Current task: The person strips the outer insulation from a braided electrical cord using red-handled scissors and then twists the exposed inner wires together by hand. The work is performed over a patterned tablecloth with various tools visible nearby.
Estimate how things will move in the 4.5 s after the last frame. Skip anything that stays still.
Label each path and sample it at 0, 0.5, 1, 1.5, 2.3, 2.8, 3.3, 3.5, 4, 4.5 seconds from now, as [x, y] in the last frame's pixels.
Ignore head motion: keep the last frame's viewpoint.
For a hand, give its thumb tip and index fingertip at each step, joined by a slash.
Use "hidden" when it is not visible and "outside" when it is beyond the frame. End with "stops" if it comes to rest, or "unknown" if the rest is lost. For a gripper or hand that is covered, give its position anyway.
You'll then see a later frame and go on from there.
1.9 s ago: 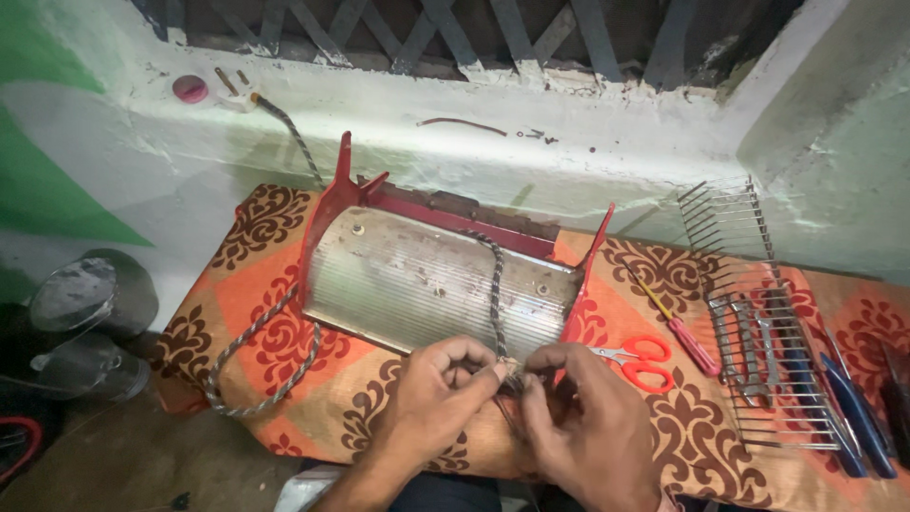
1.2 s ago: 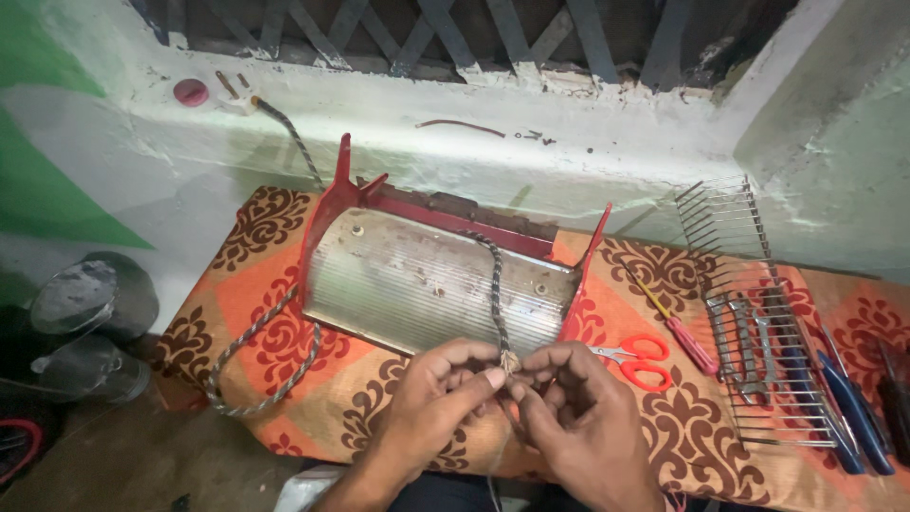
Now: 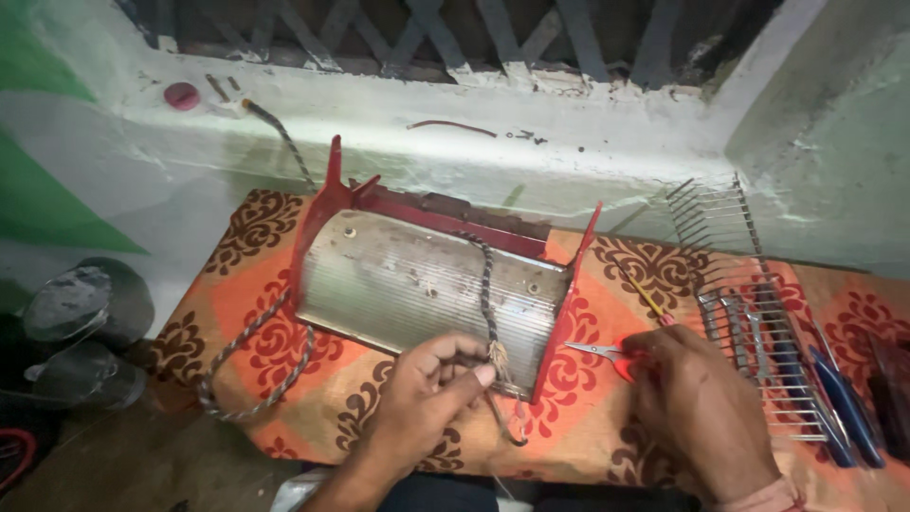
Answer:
red-handled scissors: [616, 357] [628, 376] [638, 376] [543, 429] [539, 430] stops
right hand: [630, 358]/[632, 347] [635, 393]/[662, 375] [649, 402]/[652, 375] [551, 472]/[566, 455] [540, 465]/[567, 443] [540, 459]/[560, 442] [540, 456]/[562, 443] [539, 457]/[562, 444] [541, 457]/[551, 439] [540, 470]/[551, 449]

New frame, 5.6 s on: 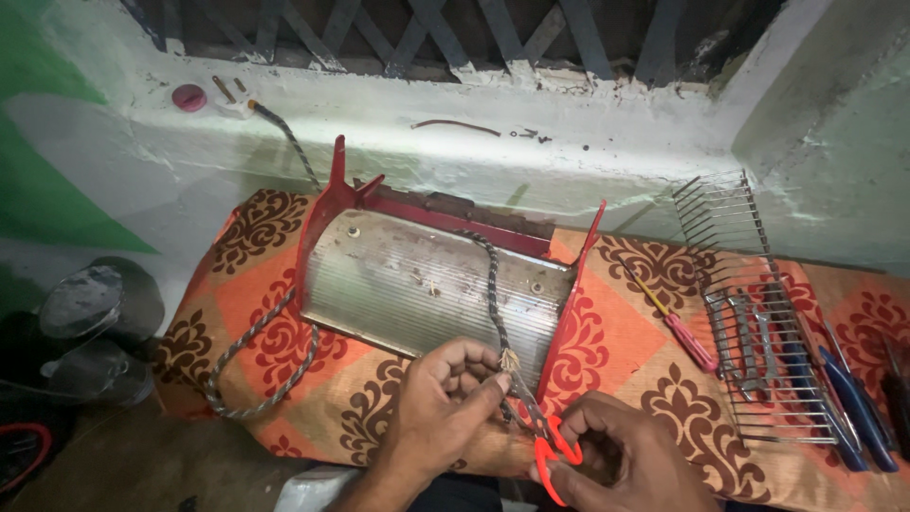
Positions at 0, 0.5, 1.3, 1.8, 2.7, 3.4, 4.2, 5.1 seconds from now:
red-handled scissors: [545, 431] [543, 430] [542, 426] [540, 425] [628, 352] stops
right hand: [549, 467]/[566, 451] [547, 463]/[566, 451] [547, 460]/[559, 446] [541, 456]/[557, 446] [628, 377]/[656, 367] [571, 374]/[564, 346] [515, 371]/[526, 349] [518, 370]/[531, 354]

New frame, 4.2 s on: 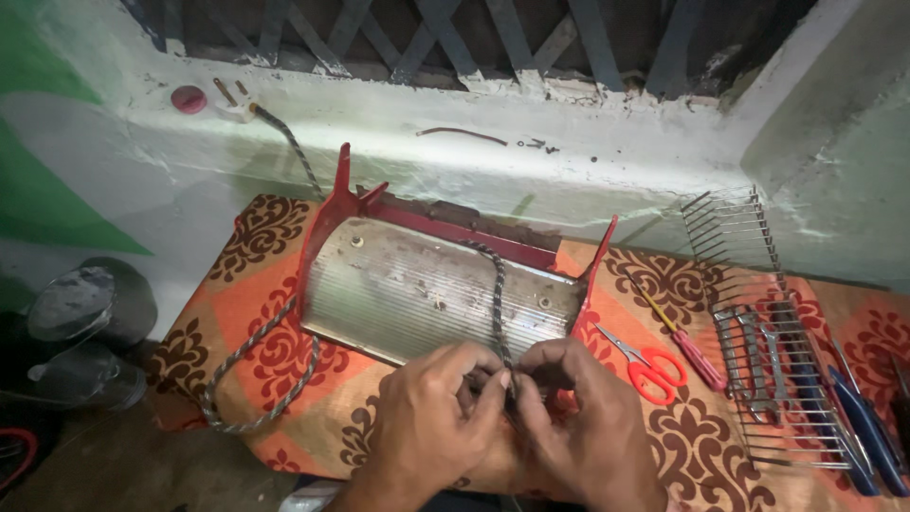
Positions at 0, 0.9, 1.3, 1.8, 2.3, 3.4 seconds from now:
right hand: [519, 383]/[531, 361] [521, 381]/[535, 365] [520, 388]/[526, 364] [537, 378]/[544, 362] [524, 382]/[539, 376] [529, 375]/[555, 380]

